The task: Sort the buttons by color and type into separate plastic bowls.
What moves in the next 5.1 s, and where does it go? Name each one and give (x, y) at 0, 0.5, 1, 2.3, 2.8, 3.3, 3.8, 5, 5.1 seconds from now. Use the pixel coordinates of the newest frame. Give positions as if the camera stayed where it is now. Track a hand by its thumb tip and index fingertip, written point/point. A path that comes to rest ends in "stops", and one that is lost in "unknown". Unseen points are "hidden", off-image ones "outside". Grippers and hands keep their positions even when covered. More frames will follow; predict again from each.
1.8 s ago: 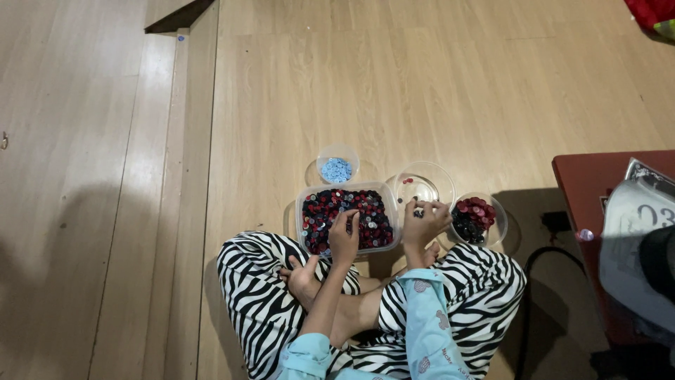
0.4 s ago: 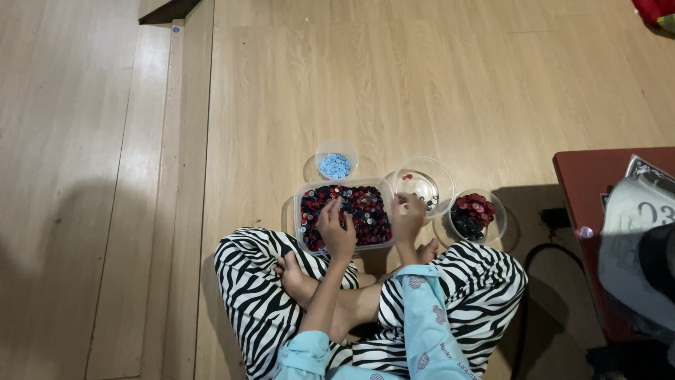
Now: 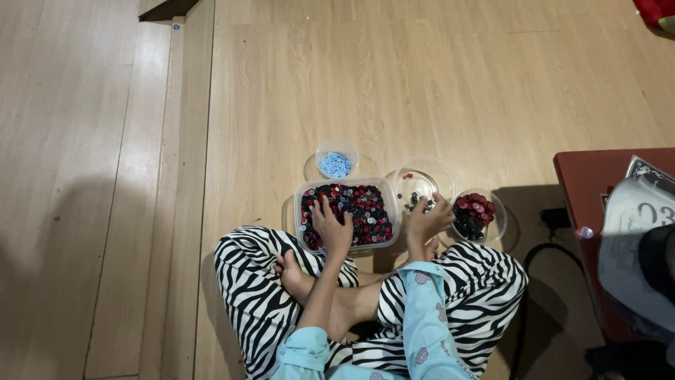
left hand: (346, 214)/(324, 197) (362, 211)/(357, 198) (331, 198)/(339, 191) (327, 194)/(328, 197) (331, 198)/(334, 193) (322, 199)/(327, 188) (337, 213)/(327, 203) (330, 200)/(330, 189) (328, 200)/(329, 190)
right hand: (425, 200)/(433, 195) (378, 203)/(377, 194) (377, 206)/(374, 199) (360, 196)/(348, 193) (371, 192)/(359, 200) (360, 204)/(353, 196) (340, 241)/(356, 206) (370, 195)/(356, 199) (367, 195)/(355, 203)

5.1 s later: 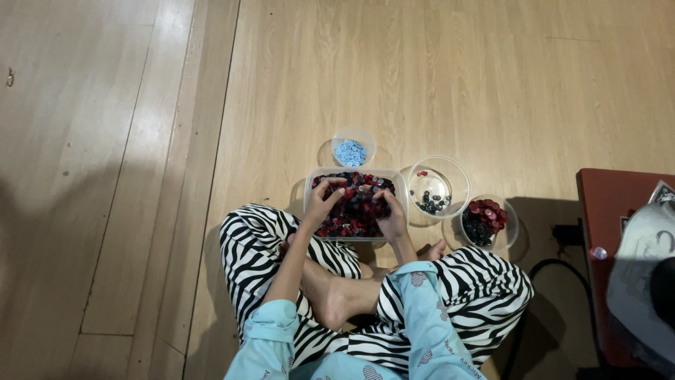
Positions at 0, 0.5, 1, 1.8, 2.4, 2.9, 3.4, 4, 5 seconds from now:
right hand: (385, 190)/(372, 196) (380, 198)/(377, 191) (363, 191)/(371, 183) (385, 188)/(368, 185) (399, 186)/(384, 180) (369, 205)/(376, 195) (369, 193)/(368, 191) (378, 185)/(362, 180) (351, 230)/(381, 211)

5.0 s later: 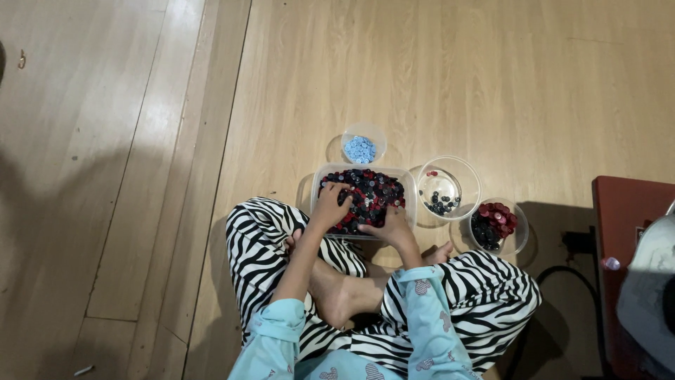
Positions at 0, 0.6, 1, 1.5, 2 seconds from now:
left hand: (351, 196)/(350, 189) (351, 186)/(351, 185) (344, 184)/(345, 182) (345, 182)/(344, 184) (353, 200)/(354, 189)
right hand: (357, 228)/(388, 209) (372, 180)/(376, 185) (389, 189)/(376, 184) (378, 191)/(373, 191) (378, 199)/(387, 190)

